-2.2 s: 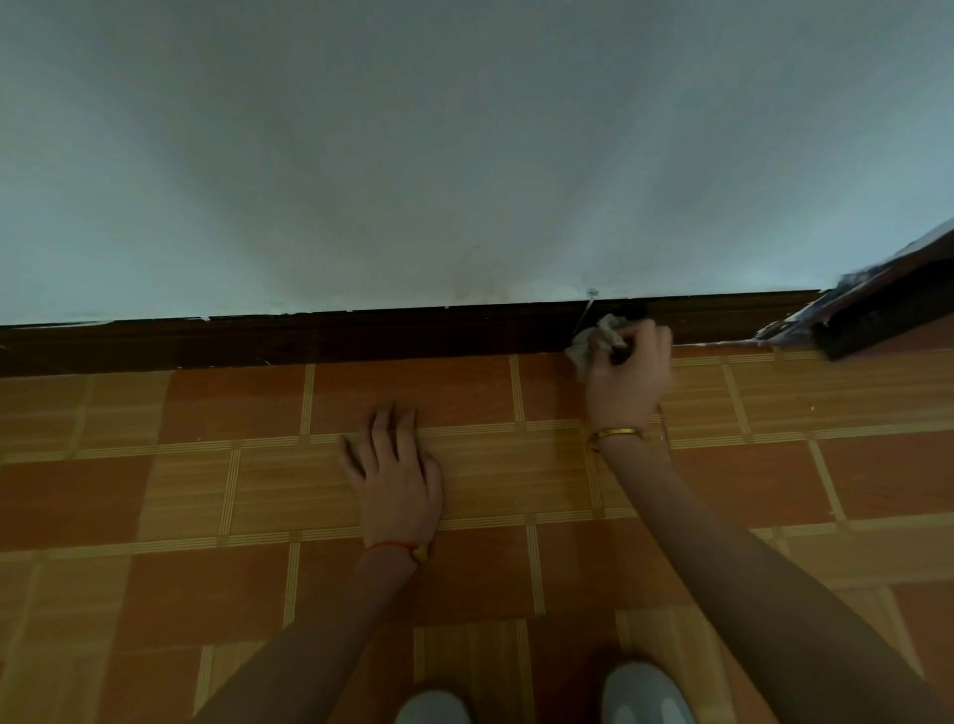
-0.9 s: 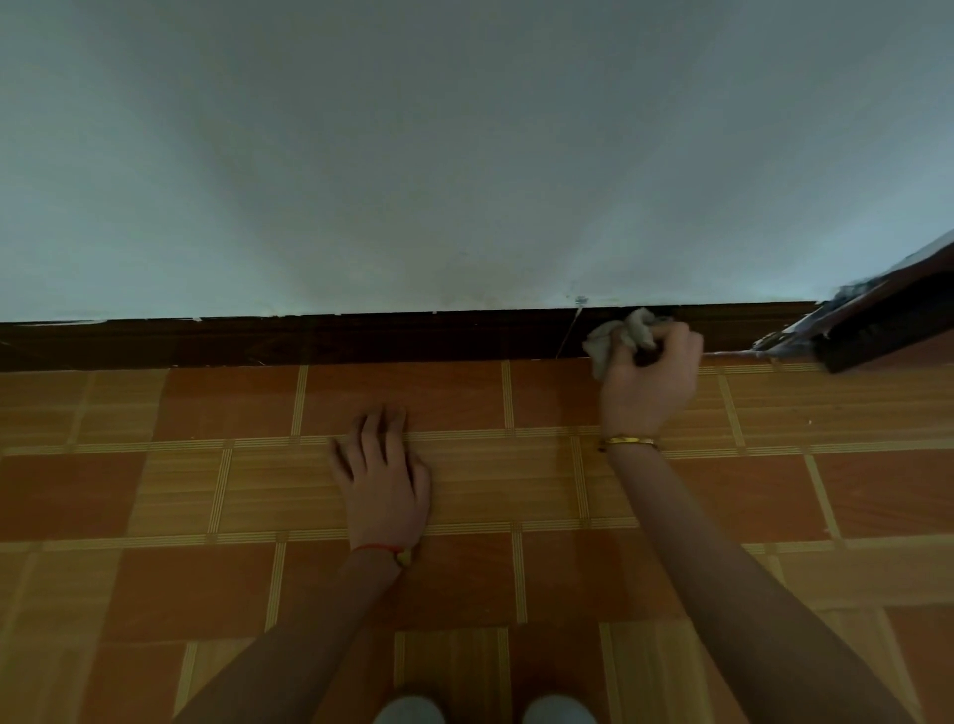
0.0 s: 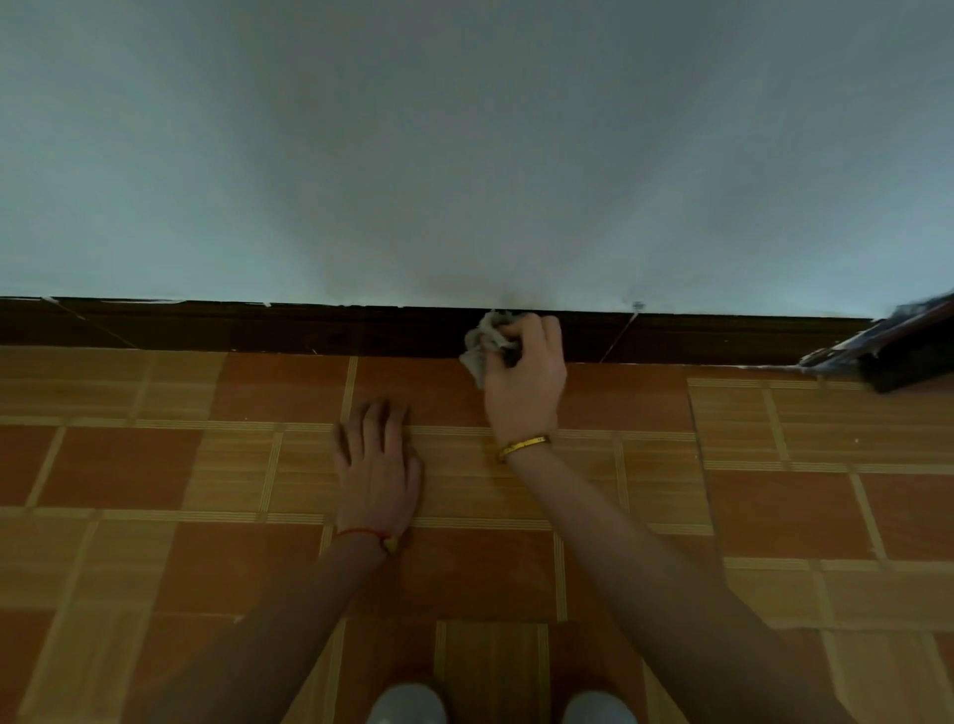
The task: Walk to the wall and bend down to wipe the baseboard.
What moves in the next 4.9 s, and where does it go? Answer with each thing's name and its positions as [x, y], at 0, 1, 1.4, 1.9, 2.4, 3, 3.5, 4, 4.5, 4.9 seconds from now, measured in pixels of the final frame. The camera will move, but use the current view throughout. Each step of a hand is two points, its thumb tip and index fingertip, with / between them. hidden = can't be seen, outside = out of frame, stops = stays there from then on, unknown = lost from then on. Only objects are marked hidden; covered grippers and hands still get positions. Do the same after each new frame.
crumpled gray cloth: [490, 345] [581, 354] [514, 360] [549, 363] [584, 377] [597, 380] [623, 376] [669, 379] [644, 380] [677, 381]
left hand: [409, 447]/[399, 411] [408, 446]/[397, 411] [409, 447]/[398, 410] [409, 448]/[398, 411] [408, 450]/[398, 411] [488, 448]/[492, 407] [486, 446]/[486, 412] [487, 448]/[484, 413] [491, 446]/[489, 410] [563, 429]/[560, 392]
right hand: [497, 346]/[504, 340] [578, 354]/[594, 353] [512, 354]/[538, 341] [555, 357]/[572, 355] [589, 384]/[600, 373] [599, 381]/[609, 384] [622, 388]/[645, 365] [665, 371]/[687, 369] [646, 378]/[660, 370] [674, 387]/[690, 371]

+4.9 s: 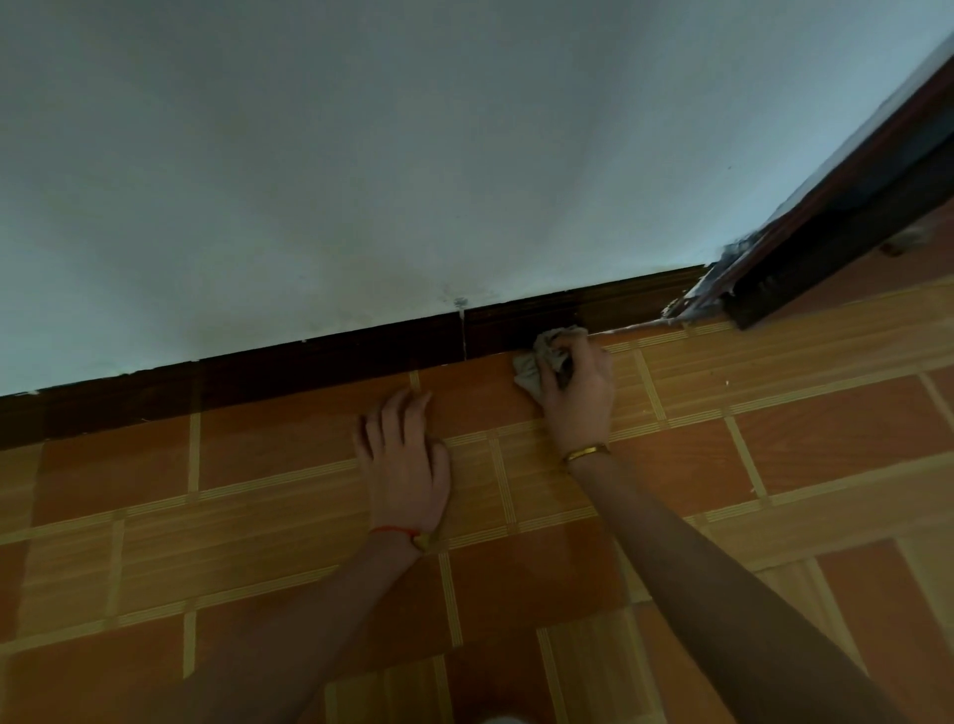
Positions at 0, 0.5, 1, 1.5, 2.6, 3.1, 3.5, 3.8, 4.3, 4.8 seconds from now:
crumpled gray cloth: [544, 360] [588, 350] [592, 329] [624, 313] [665, 314] [665, 310] [553, 330] [647, 314] [652, 335] [582, 351]
left hand: [431, 439]/[426, 399] [469, 427]/[459, 389] [470, 425]/[458, 389] [471, 427]/[458, 390] [470, 430]/[458, 392] [470, 431]/[458, 394] [473, 430]/[457, 393] [472, 428]/[458, 391] [470, 427]/[458, 392] [471, 448]/[463, 410]
right hand: [542, 366]/[555, 346] [591, 355]/[607, 332] [594, 322]/[611, 313] [626, 305]/[641, 296] [666, 314]/[679, 302] [662, 316]/[676, 301] [554, 327]/[561, 318] [649, 311]/[663, 300] [662, 345]/[668, 321] [582, 365]/[597, 335]

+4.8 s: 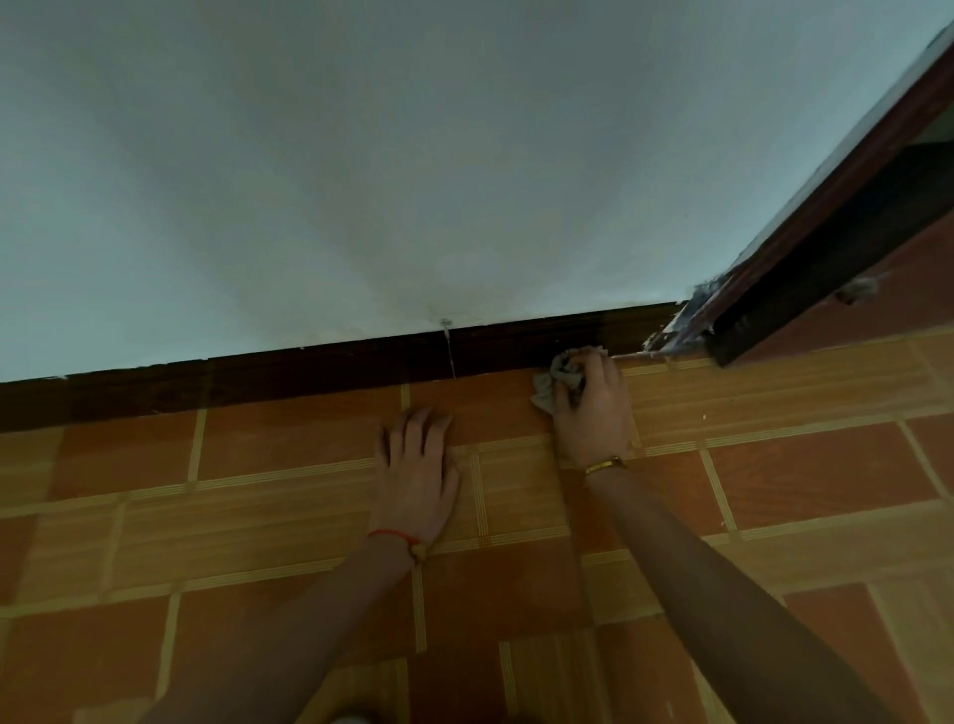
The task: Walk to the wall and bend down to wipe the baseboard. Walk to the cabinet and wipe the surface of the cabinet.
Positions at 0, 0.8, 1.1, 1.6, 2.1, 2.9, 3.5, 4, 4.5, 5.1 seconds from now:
crumpled gray cloth: [563, 376] [771, 109] hidden hidden hidden hidden hidden hidden hidden hidden
left hand: [450, 460]/[447, 425] outside/[94, 235] unknown
right hand: [562, 389]/[578, 362] [756, 132]/[810, 70] unknown

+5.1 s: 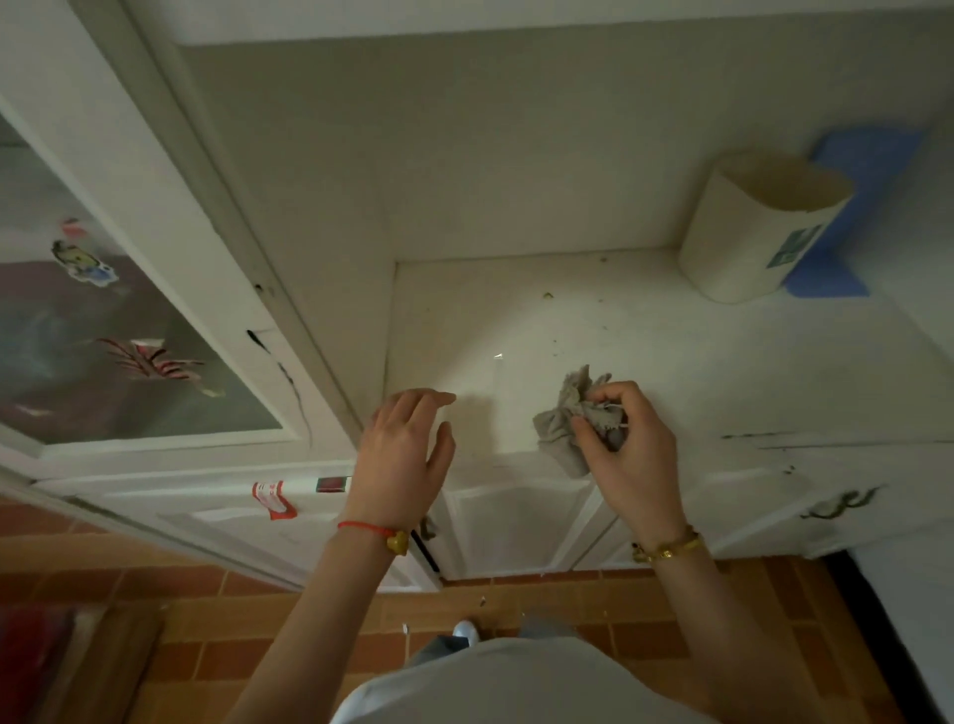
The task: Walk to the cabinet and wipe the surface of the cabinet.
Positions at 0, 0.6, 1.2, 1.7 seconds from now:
crumpled gray cloth: [578, 419] [509, 307] [414, 249] [410, 254]
left hand: [442, 425]/[447, 404] [439, 397]/[442, 385] [440, 395]/[441, 375] [437, 396]/[440, 374]
right hand: [576, 417]/[592, 399] [512, 304]/[523, 292] [417, 247]/[432, 241] [403, 255]/[423, 247]

